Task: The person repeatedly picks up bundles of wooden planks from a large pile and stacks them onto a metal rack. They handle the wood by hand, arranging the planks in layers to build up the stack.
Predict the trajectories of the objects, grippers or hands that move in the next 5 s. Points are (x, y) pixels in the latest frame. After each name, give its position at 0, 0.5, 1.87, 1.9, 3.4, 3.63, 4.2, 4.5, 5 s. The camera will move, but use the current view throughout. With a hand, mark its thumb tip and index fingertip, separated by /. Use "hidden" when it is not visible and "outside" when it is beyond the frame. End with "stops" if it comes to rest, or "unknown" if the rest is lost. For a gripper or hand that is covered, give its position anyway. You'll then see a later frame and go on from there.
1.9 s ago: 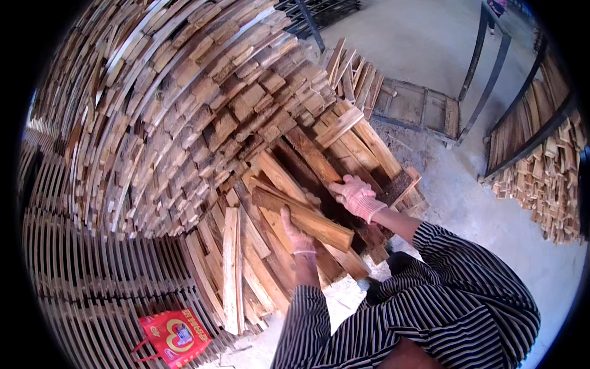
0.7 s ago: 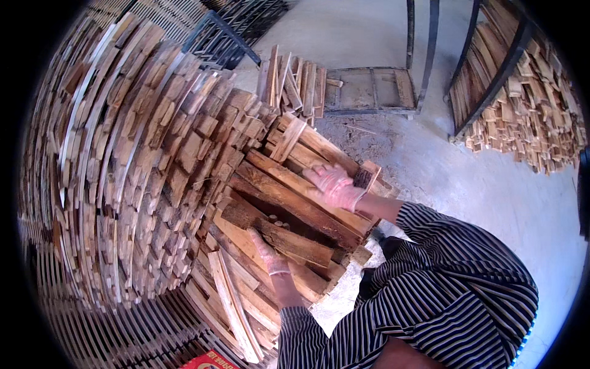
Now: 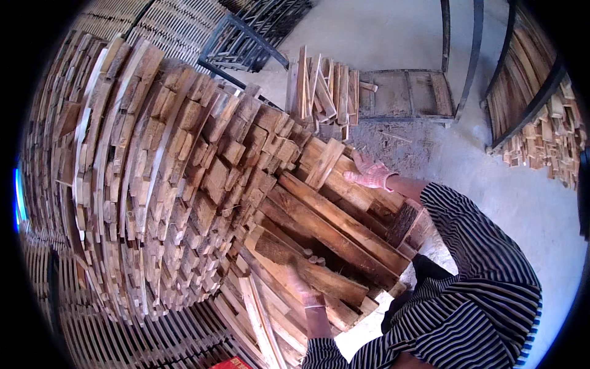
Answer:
short brown plank: (310, 271) (299, 225) hidden hidden hidden hidden hidden hidden hidden
pale orange planks: (262, 323) (262, 323) (256, 325) (258, 324) (345, 261) (348, 245) (357, 187) (359, 189) (346, 188)
left hand: (285, 263)/(302, 251) (294, 237)/(308, 223) (269, 303)/(244, 302) (268, 311)/(246, 308) (289, 252)/(304, 233) (289, 235)/(302, 216) (337, 206)/(310, 198) (335, 215)/(308, 206) (243, 323)/(237, 332)
right hand: (342, 176)/(355, 150) (324, 264)/(314, 222) (371, 252)/(368, 219) (374, 255)/(371, 221) (320, 209)/(323, 184) (351, 265)/(341, 227) (352, 198)/(346, 176) (358, 197)/(357, 170) (380, 162)/(375, 151)

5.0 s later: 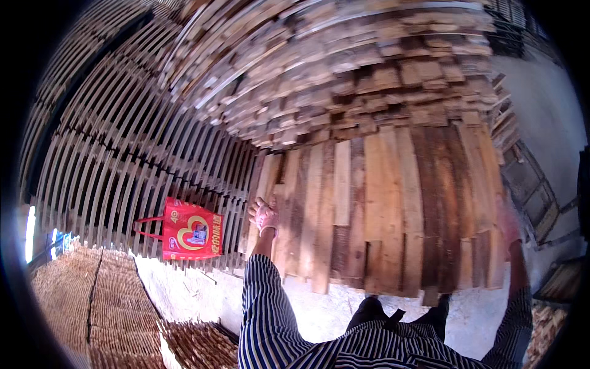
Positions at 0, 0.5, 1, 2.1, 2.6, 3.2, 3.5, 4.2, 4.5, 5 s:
wide tan plank: hidden hidden hidden hidden hidden hidden (481, 134) (493, 135) (504, 121) (526, 133)
left hand: (275, 198)/(257, 200) (258, 205)/(256, 199) (261, 187)/(256, 188) (452, 178)/(437, 160) (530, 137)/(512, 126) (482, 133)/(468, 131) (476, 132)/(463, 134) (489, 130)/(490, 138) (498, 113)/(499, 120) (524, 128)/(524, 134)
right hand: (503, 204)/(505, 194) (507, 205)/(512, 198) (497, 196)/(504, 196) (515, 274)/(509, 277) (535, 241)/(531, 247) (531, 195)/(529, 202) (498, 138)/(498, 145) (495, 125)/(498, 137) (508, 109)/(503, 117) (529, 123)/(524, 132)

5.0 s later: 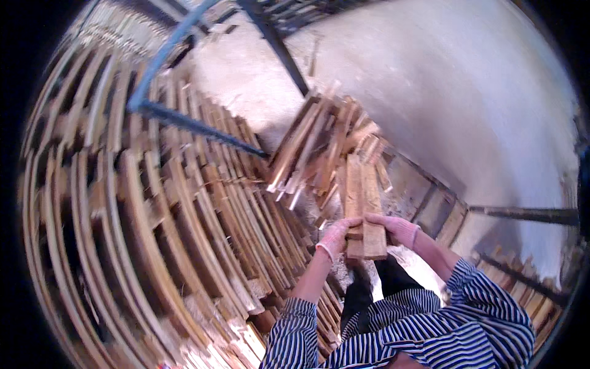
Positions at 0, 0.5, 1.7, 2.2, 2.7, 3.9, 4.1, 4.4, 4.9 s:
wide tan plank: (372, 208) (381, 238) outside outside outside (300, 358) (299, 339) (300, 368) (300, 368)
left hand: (360, 218)/(364, 221) (368, 300)/(350, 279) outside outside outside/(232, 366) outside/(240, 358) outside/(237, 356) outside outside
right hand: (369, 215)/(362, 223) (386, 256)/(373, 249) outside outside outside (291, 365)/(297, 350) (286, 343)/(296, 328) outside outside

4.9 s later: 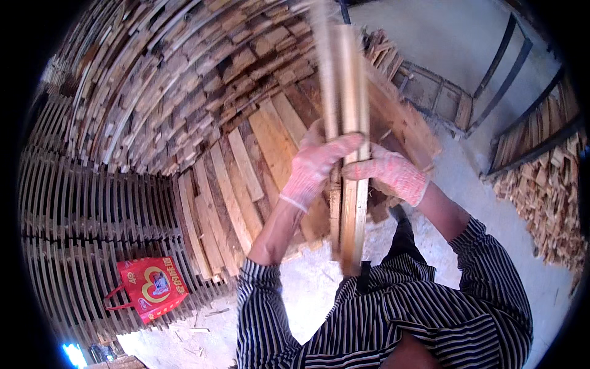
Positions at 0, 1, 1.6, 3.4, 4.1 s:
thin pale plank: (329, 129) (241, 230) (224, 213) (236, 131) hidden
pair of light planks: (354, 148) (343, 270) (335, 205) (318, 87) (318, 87)
left hand: (355, 138)/(340, 126) (257, 239)/(244, 215) (238, 221)/(227, 198) (291, 163)/(278, 145) (405, 71)/(382, 54)
right hand: (345, 172)/(336, 145) (348, 259)/(345, 256) (322, 233)/(342, 203) (335, 182)/(322, 140) (454, 113)/(453, 96)

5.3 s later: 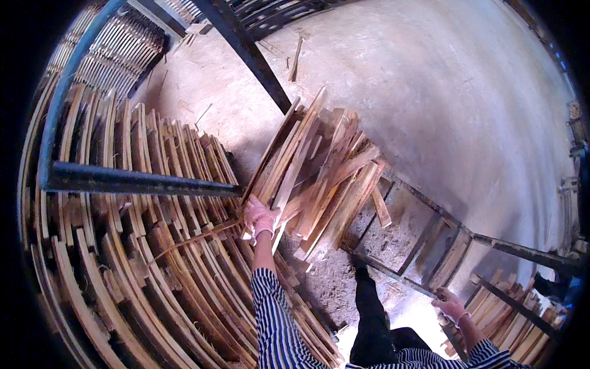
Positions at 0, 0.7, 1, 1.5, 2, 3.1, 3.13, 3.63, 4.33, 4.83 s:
long yellowish plank: (290, 157) (330, 191) (359, 215) (414, 239) (438, 215) hidden hidden hidden hidden hidden
dark plank with pale oval patch: hidden (348, 206) (384, 227) (435, 254) (462, 235) hidden hidden hidden outside hidden
half-dark, half-pale plank: hidden (297, 182) (297, 182) (310, 165) (355, 178) hidden hidden hidden outside hidden
left hand: (282, 213)/(251, 196) (351, 244)/(340, 241) (363, 255)/(355, 250) (302, 184)/(293, 166) (352, 184)/(344, 167) unknown
right hand: (432, 304)/(438, 290) (364, 244)/(368, 230) (394, 234)/(382, 245) (444, 294)/(437, 294) (469, 287)/(459, 277) outside outside unknown

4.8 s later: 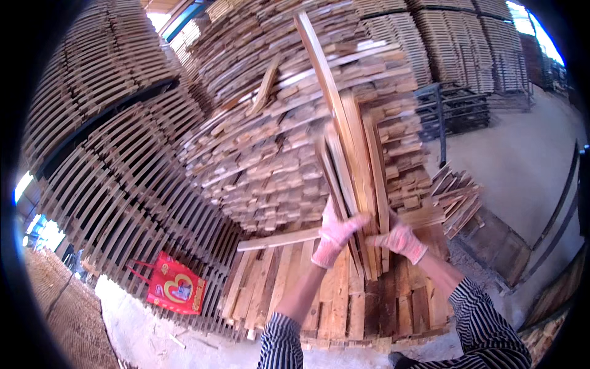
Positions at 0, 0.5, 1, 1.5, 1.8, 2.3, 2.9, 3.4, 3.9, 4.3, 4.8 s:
thin pale plank: (279, 240) (279, 240) (279, 240) (279, 240) (279, 240) (279, 240) (279, 240) (279, 240) (267, 244) (272, 242) (273, 239)
pair of light planks: (406, 220) (406, 220) (406, 220) (406, 220) (406, 220) (406, 220) (406, 220) (406, 220) (406, 220) (377, 227) (378, 234)
long yellowish plank: (346, 143) (333, 185) (325, 250) (342, 252) (342, 252) (342, 252) (342, 252) (335, 254) (304, 235) (322, 236) (320, 237)
dark plank with pale oval patch: (378, 189) (349, 202) (341, 251) (343, 280) (367, 310) (366, 311) (358, 308) stops
half-dark, half-pale plank: (341, 189) (246, 232) (268, 305) stops
left hand: (369, 216)/(351, 188) (253, 252)/(254, 229) (287, 316)/(288, 297) (270, 313)/(274, 297) (262, 313)/(267, 297) (265, 315)/(270, 296) (282, 288)/(283, 269) (308, 263)/(308, 246) (276, 248)/(274, 235) (275, 249)/(278, 233) (273, 249)/(275, 239)
right hand: (367, 243)/(372, 204) (359, 232)/(367, 198) (360, 258)/(354, 237) (381, 287)/(371, 261) (395, 320)/(386, 297) (391, 320)/(381, 299) (364, 283)/(363, 258) (353, 260)/(345, 244) (308, 236)/(301, 227) (379, 239)/(373, 218) (387, 247)/(376, 229)

